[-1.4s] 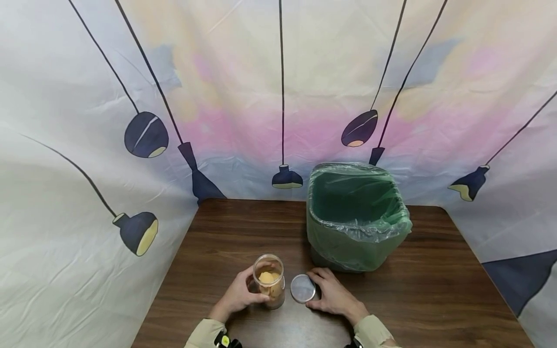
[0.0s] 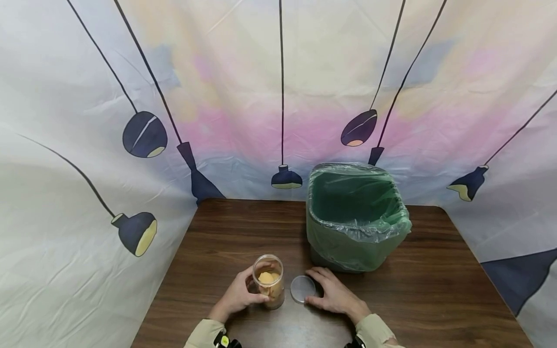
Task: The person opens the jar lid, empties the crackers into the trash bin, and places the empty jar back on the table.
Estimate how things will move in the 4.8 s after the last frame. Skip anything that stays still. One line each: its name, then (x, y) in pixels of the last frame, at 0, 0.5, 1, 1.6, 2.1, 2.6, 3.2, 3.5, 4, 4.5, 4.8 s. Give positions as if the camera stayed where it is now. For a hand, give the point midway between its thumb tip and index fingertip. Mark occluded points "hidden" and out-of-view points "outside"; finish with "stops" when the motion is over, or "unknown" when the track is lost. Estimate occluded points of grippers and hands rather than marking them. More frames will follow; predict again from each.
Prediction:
right hand: (299, 287) (299, 283) (297, 281) (295, 276) (296, 271) (301, 262) (308, 253) (316, 246) (319, 243) (323, 237) (328, 231)

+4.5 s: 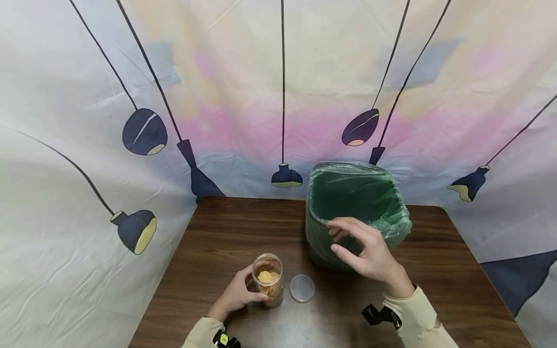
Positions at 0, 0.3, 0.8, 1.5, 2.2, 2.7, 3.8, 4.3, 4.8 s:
right hand: (323, 236) (328, 230) (336, 222) (354, 212) (371, 199) (379, 196) (390, 194) (391, 196) (391, 199)

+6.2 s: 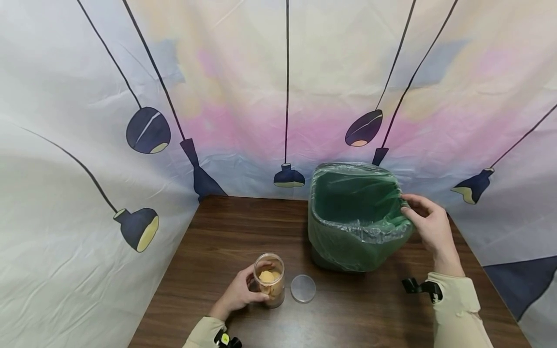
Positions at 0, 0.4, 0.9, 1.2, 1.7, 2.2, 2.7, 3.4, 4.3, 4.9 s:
clear plastic jar of crackers: (271, 281) (271, 281) (271, 281) (270, 281) (271, 281) (272, 280) (273, 272) (275, 264) (275, 246) (274, 235)
left hand: (263, 281) (263, 281) (263, 281) (264, 281) (265, 281) (266, 280) (266, 271) (268, 261) (271, 242) (268, 231)

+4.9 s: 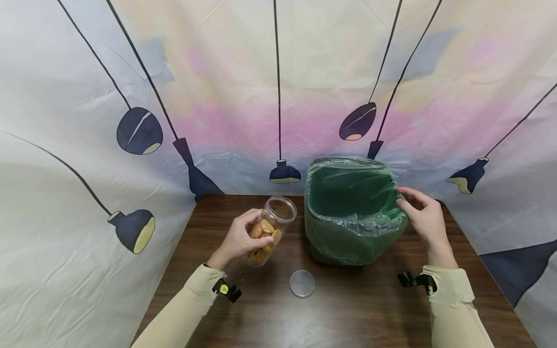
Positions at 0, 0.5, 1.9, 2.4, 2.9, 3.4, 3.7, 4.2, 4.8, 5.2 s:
clear plastic jar of crackers: (271, 232) (273, 219) (276, 204) (277, 198) (277, 193) (278, 190) (280, 188) (283, 186) (285, 182) (285, 181)
left hand: (264, 229) (267, 217) (272, 203) (274, 194) (274, 187) (277, 186) (281, 184) (284, 185) stops

